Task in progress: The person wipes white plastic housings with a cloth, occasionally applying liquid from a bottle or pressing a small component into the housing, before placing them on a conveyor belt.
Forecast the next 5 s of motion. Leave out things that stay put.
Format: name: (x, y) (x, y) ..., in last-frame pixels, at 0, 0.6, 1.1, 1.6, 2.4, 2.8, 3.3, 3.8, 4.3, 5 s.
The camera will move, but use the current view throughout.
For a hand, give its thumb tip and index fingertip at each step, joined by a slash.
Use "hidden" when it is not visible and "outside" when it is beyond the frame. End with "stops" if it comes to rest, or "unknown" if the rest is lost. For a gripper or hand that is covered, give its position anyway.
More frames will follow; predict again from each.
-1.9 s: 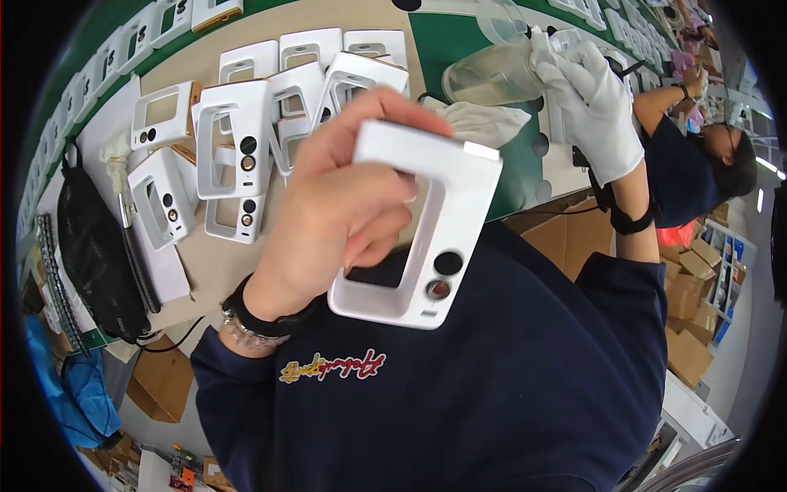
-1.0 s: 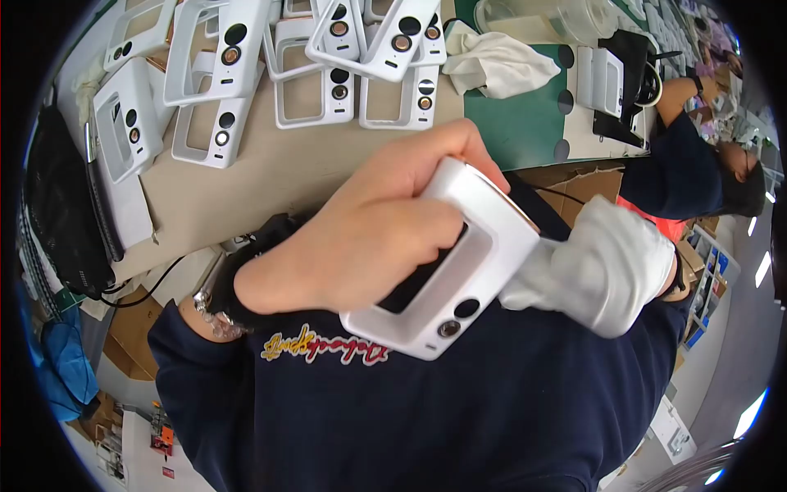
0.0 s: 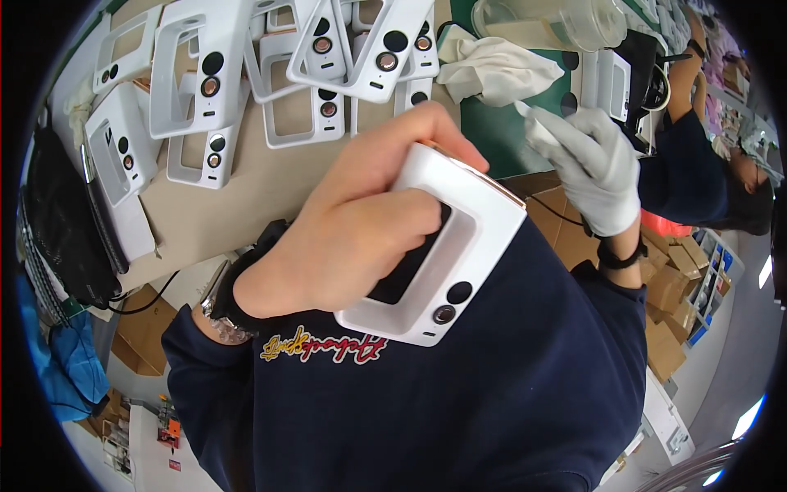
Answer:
white plastic housing with gold trim: (437, 246) (391, 203) (399, 212) (456, 222) (537, 202) (430, 265) (420, 301) (431, 299) (429, 271) (449, 157)
white cloth: (496, 69) (497, 89) (514, 83) (551, 92) (548, 84) stops
white and green sponge block: hidden hidden (500, 69) (500, 69) (500, 69) (472, 63) (458, 317) (483, 309) (487, 293) (553, 111)
left hand: (423, 216)/(468, 167) (384, 174)/(404, 120) (387, 182)/(408, 122) (448, 190)/(488, 125) (540, 187)/(583, 146) (427, 238)/(476, 200) (450, 256)/(485, 238) (480, 258)/(512, 242) (446, 246)/(488, 225) (422, 127)/outside
right hand: (550, 151)/(537, 117) (588, 103)/(589, 81) (592, 132)/(594, 91) (609, 136)/(607, 84) (589, 115)/(585, 85) (475, 81)/(483, 52) (484, 298)/(488, 288) (533, 290)/(533, 289) (524, 265)/(530, 256) (523, 163)/(522, 130)

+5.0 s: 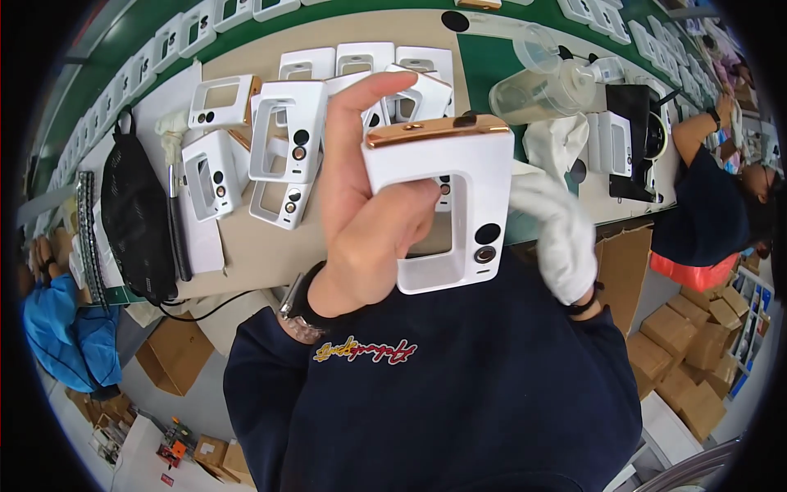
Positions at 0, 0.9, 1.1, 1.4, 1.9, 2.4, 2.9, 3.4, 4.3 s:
white plastic housing with gold trim: (440, 203) (449, 211) (450, 241) (456, 247) (463, 216) (361, 190) (329, 201) (439, 162) (433, 178)
white cloth: (556, 145) (556, 145) (556, 145) (556, 145) (556, 145) (556, 145) (556, 145) (548, 153) (549, 86)
white and green sponge block: (526, 172) (619, 225) (519, 177) (567, 211) (583, 177) (663, 177) (545, 161) (514, 167) (514, 167)
left hand: (424, 185)/(412, 80) (437, 180)/(448, 101) (442, 201)/(464, 126) (452, 216)/(445, 110) (447, 185)/(428, 71) (452, 109)/(424, 173) (442, 121)/(481, 131) (408, 145)/(415, 102) (402, 149)/(420, 75)
right hand: (516, 216)/(510, 190) (569, 231)/(600, 194) (511, 221)/(530, 182) (511, 235)/(518, 192) (580, 208)/(568, 150) (697, 221)/(658, 139) (544, 180)/(567, 143) (573, 156)/(581, 138) (611, 109)/(595, 74)

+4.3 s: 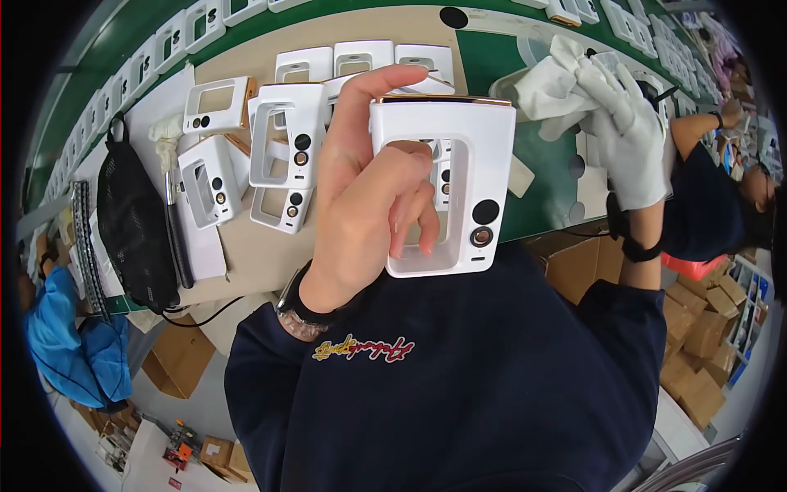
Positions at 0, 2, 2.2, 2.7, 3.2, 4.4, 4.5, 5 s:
white plastic housing with gold trim: (443, 184) outside outside stops
white plastic housing with gold trim: hidden outside outside outside (368, 203) (301, 86) (302, 94) (310, 125)
white cloth: (553, 89) hidden hidden hidden (565, 132) (400, 161) (455, 129) (589, 70)
left hand: (414, 159)/(428, 81) outside outside outside (444, 139)/outside (236, 85)/(262, 116) (248, 99)/(268, 123) (252, 142)/(264, 144)
right hand: (613, 111)/(599, 77) (652, 330)/(662, 330) (670, 313)/(681, 308) (718, 349)/(733, 343) (528, 165)/(528, 112) (452, 174)/(456, 87) (525, 174)/(499, 98) (614, 109)/(638, 65)

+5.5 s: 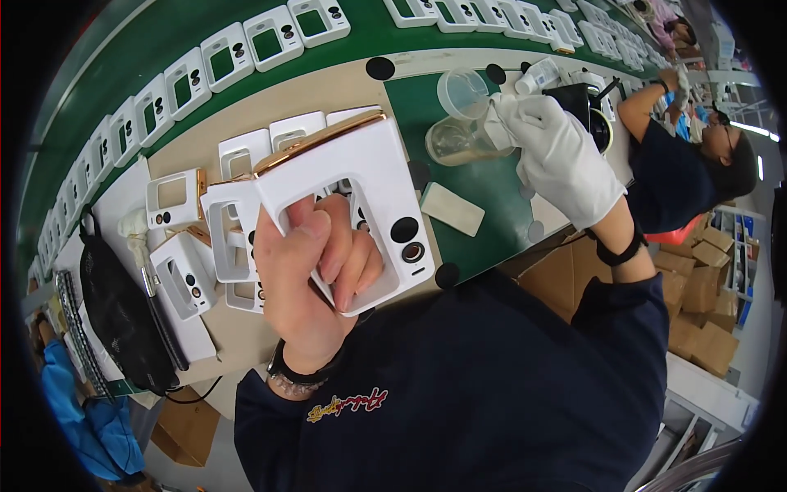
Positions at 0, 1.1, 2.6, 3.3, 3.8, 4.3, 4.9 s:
white plastic housing with gold trim: (348, 209) (335, 260) (298, 241) (319, 244) (255, 249) stops
white cloth: (504, 123) (494, 124) (449, 134) (347, 251) (365, 282) (373, 268) (342, 286)
left hand: (316, 225)/(320, 230) (296, 255)/(303, 253) (199, 204)/(259, 258) (245, 203)/(293, 235) (174, 236)/(217, 264) (169, 255)/(224, 278) (163, 305)/(231, 295)
right hand: (533, 154)/(509, 122) (512, 146)/(493, 127) (477, 148)/(452, 125) (380, 246)/(355, 235) (350, 299)/(337, 278) (357, 300)/(332, 303) (329, 255)/(308, 208)

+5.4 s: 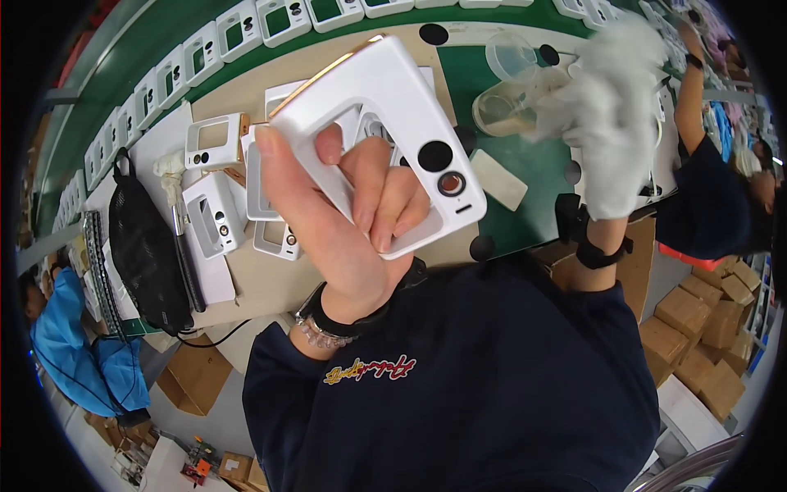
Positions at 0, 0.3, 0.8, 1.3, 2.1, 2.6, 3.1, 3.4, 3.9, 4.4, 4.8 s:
white plastic housing with gold trim: (381, 145) (403, 135) (413, 225) (342, 146) (344, 268) (248, 309) (228, 207) outside outside stops
white plastic housing with gold trim: hidden (258, 13) (258, 13) (258, 13) (258, 13) (258, 13) (258, 13) (258, 13) (258, 13) outside (235, 77)
white cloth: (590, 92) (589, 88) (445, 145) (387, 202) (453, 256) (375, 289) (332, 284) (451, 306) (598, 234) (572, 265) (162, 320)
left hand: (261, 133)/(339, 161) (298, 110)/(370, 148) (389, 225)/(398, 146) (274, 245)/(367, 94) (283, 283)/(347, 171) (185, 343)/(182, 184) (194, 177)/(249, 120) outside outside outside (204, 277)/(140, 135)
right hand: (597, 90)/(603, 60) (593, 109)/(591, 83) (499, 183)/(457, 128) (443, 241)/(406, 191) (407, 261)/(353, 203) (353, 312)/(324, 293) (377, 311)/(350, 309) (466, 335)/(423, 345) (603, 203)/(620, 184) (615, 229)/(622, 204) (209, 337)/(152, 115)

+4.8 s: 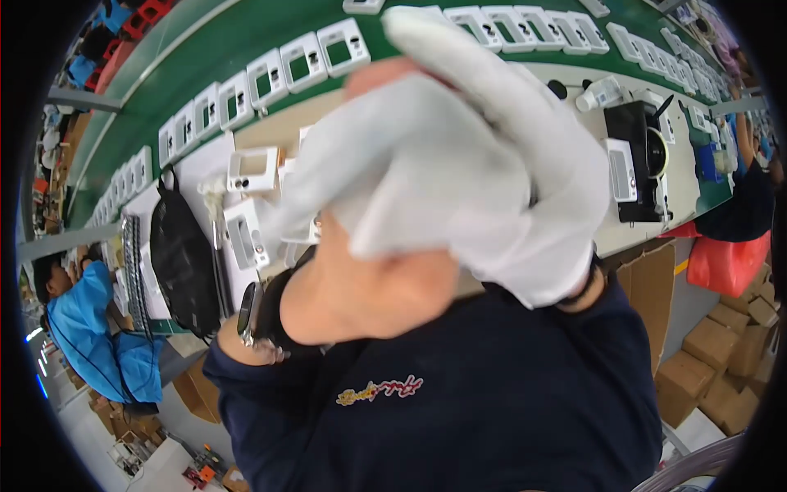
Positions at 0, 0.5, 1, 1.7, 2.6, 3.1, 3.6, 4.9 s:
white plastic housing with gold trim: (382, 78) (402, 226) (387, 212) (368, 185) (434, 220) (383, 202) (409, 255) (343, 6)
white cloth: (400, 166) (566, 208) (444, 202) (451, 200) (473, 224) (424, 213) (413, 157) (630, 231)
left hand: (426, 160)/(418, 70) (367, 215)/(358, 134) (354, 197)/(354, 135) (336, 167)/(328, 202) (407, 215)/(358, 122) (417, 238)/(381, 139) (316, 206)/(390, 181) outside
right hand: (465, 166)/(469, 67) (523, 215)/(526, 176) (415, 214)/(425, 159) (407, 240)/(429, 190) (435, 162)/(438, 142) (430, 225)/(439, 144) (423, 181)/(400, 132) (615, 256)/(613, 233)

